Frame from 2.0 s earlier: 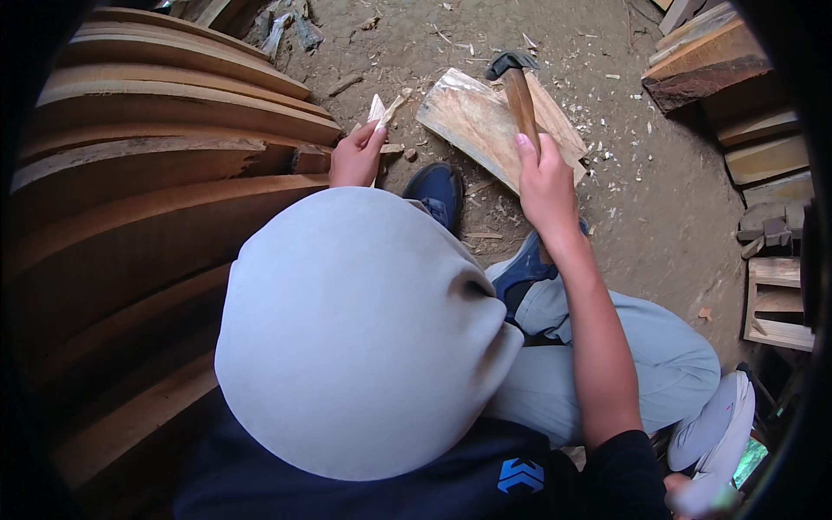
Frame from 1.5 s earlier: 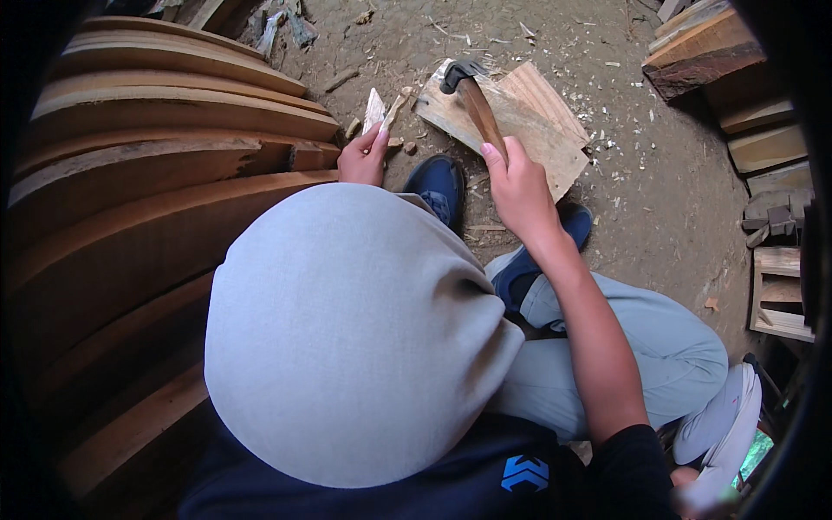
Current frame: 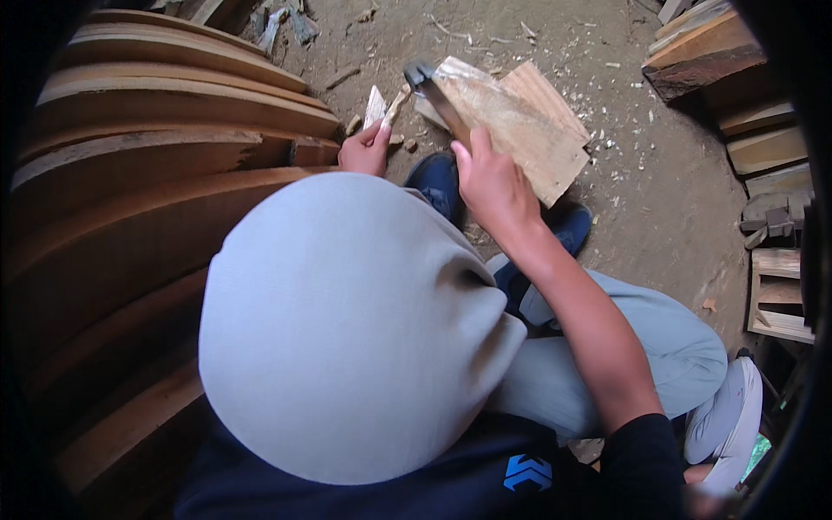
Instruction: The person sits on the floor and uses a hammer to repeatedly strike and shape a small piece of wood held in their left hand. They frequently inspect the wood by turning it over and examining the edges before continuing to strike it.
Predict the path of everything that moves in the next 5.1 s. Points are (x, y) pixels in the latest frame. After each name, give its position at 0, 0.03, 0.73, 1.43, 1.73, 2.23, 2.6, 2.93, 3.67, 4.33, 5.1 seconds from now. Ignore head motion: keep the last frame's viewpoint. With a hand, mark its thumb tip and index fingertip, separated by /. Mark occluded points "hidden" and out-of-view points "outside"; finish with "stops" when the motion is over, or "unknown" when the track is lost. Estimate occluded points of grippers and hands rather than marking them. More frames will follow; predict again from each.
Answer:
claw hammer with wooden handle: (449, 114) (447, 107) (520, 85) (509, 95) (506, 96) (519, 94) (523, 93) (522, 96) (505, 102) (489, 112) (470, 118)
small pale wooden stick with a nail: (390, 116) (390, 113) (389, 116) (390, 110) (388, 110) (385, 104) (387, 63) (395, 41) (380, 63) stops
left hand: (386, 126)/(375, 121) (386, 125)/(374, 120) (384, 126)/(380, 129) (382, 124)/(391, 126) (381, 133)/(377, 124) (375, 115)/(363, 98) (389, 66)/(376, 49) (394, 33)/(391, 23) (393, 74)/(387, 50) (391, 79)/(381, 56) (393, 79)/(381, 54)
right hand: (458, 148)/(480, 147) (456, 145)/(478, 143) (519, 114)/(526, 127) (512, 126)/(520, 142) (510, 127)/(518, 142) (520, 121)/(526, 140) (524, 119)/(530, 138) (523, 121)/(530, 139) (507, 130)/(515, 148) (493, 140)/(504, 154) (478, 148)/(491, 154)

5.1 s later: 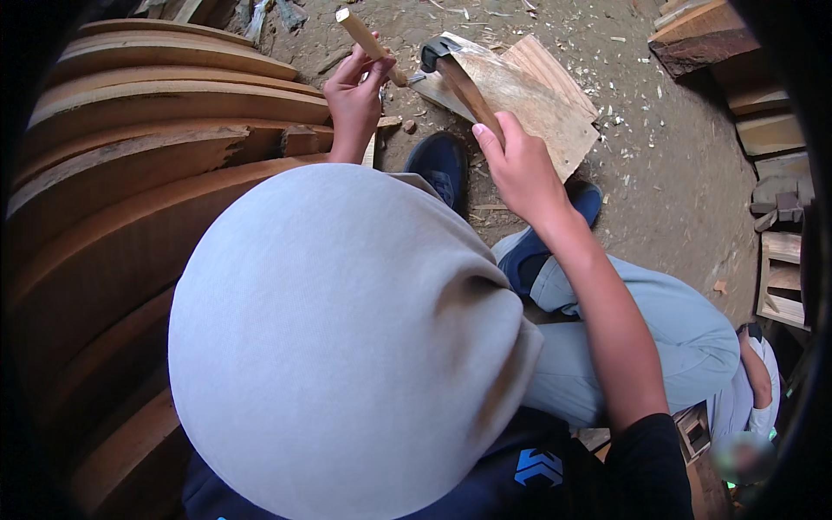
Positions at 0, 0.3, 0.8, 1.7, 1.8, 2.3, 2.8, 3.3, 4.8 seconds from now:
claw hammer with wooden handle: (471, 96) (461, 80) (457, 104) (515, 94) (518, 101) (527, 119) stops
small pale wooden stick with a nail: (372, 47) (370, 46) (369, 47) (361, 13) outside hidden hidden hidden hidden
left hand: (386, 59)/(372, 34) (388, 61)/(375, 37) (386, 63)/(375, 40) (367, 12)/(367, 0) outside unknown
right hand: (480, 127)/(495, 133) (468, 119)/(487, 122) (465, 134)/(486, 133) (531, 129)/(548, 110) (537, 134)/(552, 112) unknown

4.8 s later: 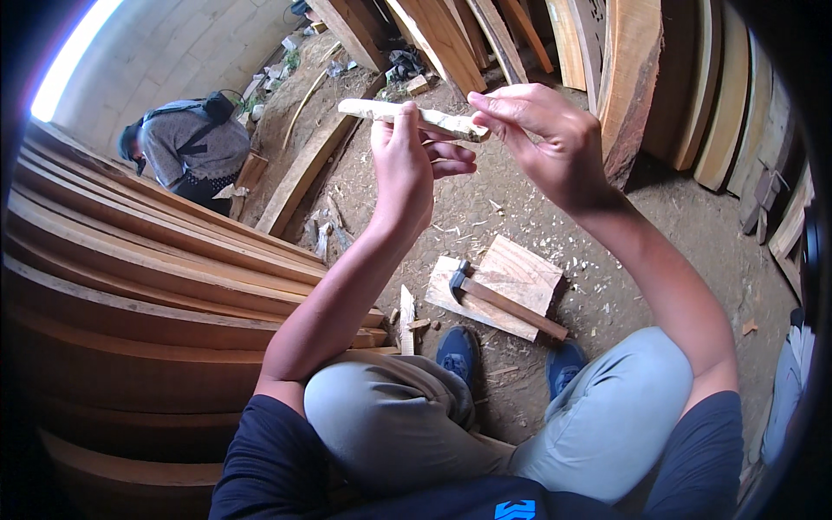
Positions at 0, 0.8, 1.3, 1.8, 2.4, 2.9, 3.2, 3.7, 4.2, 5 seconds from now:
small pale wooden stick with a nail: (415, 118) (416, 119) (416, 119) (409, 118) (406, 115) (411, 117) (408, 115) (403, 123) (427, 130) (453, 237)
left hand: (407, 104)/(431, 123) (410, 104)/(431, 120) (411, 104)/(428, 120) (405, 100)/(423, 118) (405, 98)/(414, 111) (411, 97)/(424, 113) (404, 92)/(406, 109) (399, 92)/(401, 112) (415, 108)/(429, 130) (467, 241)/(464, 238)
right hand: (483, 120)/(472, 102) (488, 119)/(488, 105) (491, 116)/(492, 98) (486, 130)/(488, 91) (487, 126)/(489, 85) (483, 138)/(489, 88) (482, 140)/(490, 98) (498, 127)/(483, 107) (493, 153)/(478, 147) (502, 210)/(488, 202)

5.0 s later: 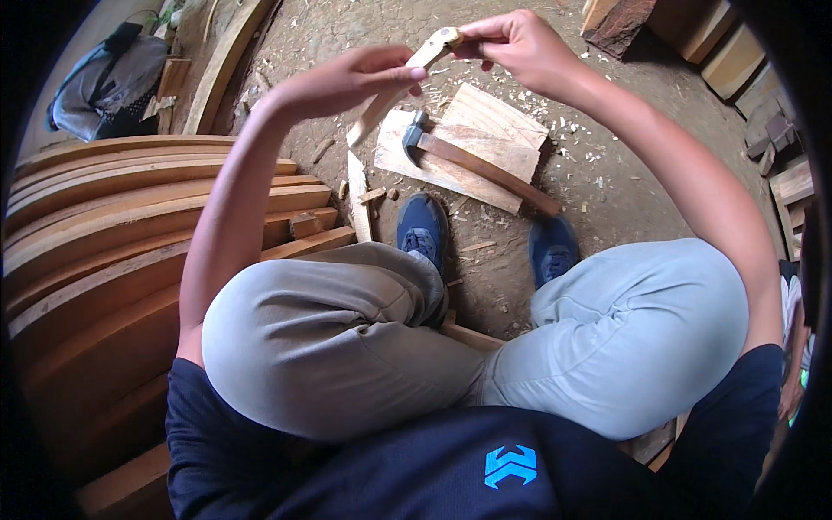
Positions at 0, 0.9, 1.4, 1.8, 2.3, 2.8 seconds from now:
claw hammer with wooden handle: (474, 164) (463, 146) (500, 65) (625, 137) (623, 180) (619, 176)
small pale wooden stick with a nail: (403, 81) (356, 156) (379, 155) (494, 150) stops
left hand: (422, 82)/(419, 81) (360, 147)/(367, 166) (387, 146)/(389, 168) (510, 143)/(491, 161) (501, 153)/(488, 166) (504, 151)/(486, 165)
right hand: (473, 46)/(453, 36) (509, 171)/(501, 159) (515, 78)/(519, 68) (617, 177)/(622, 159) (624, 217)/(619, 195) (620, 206)/(612, 195)

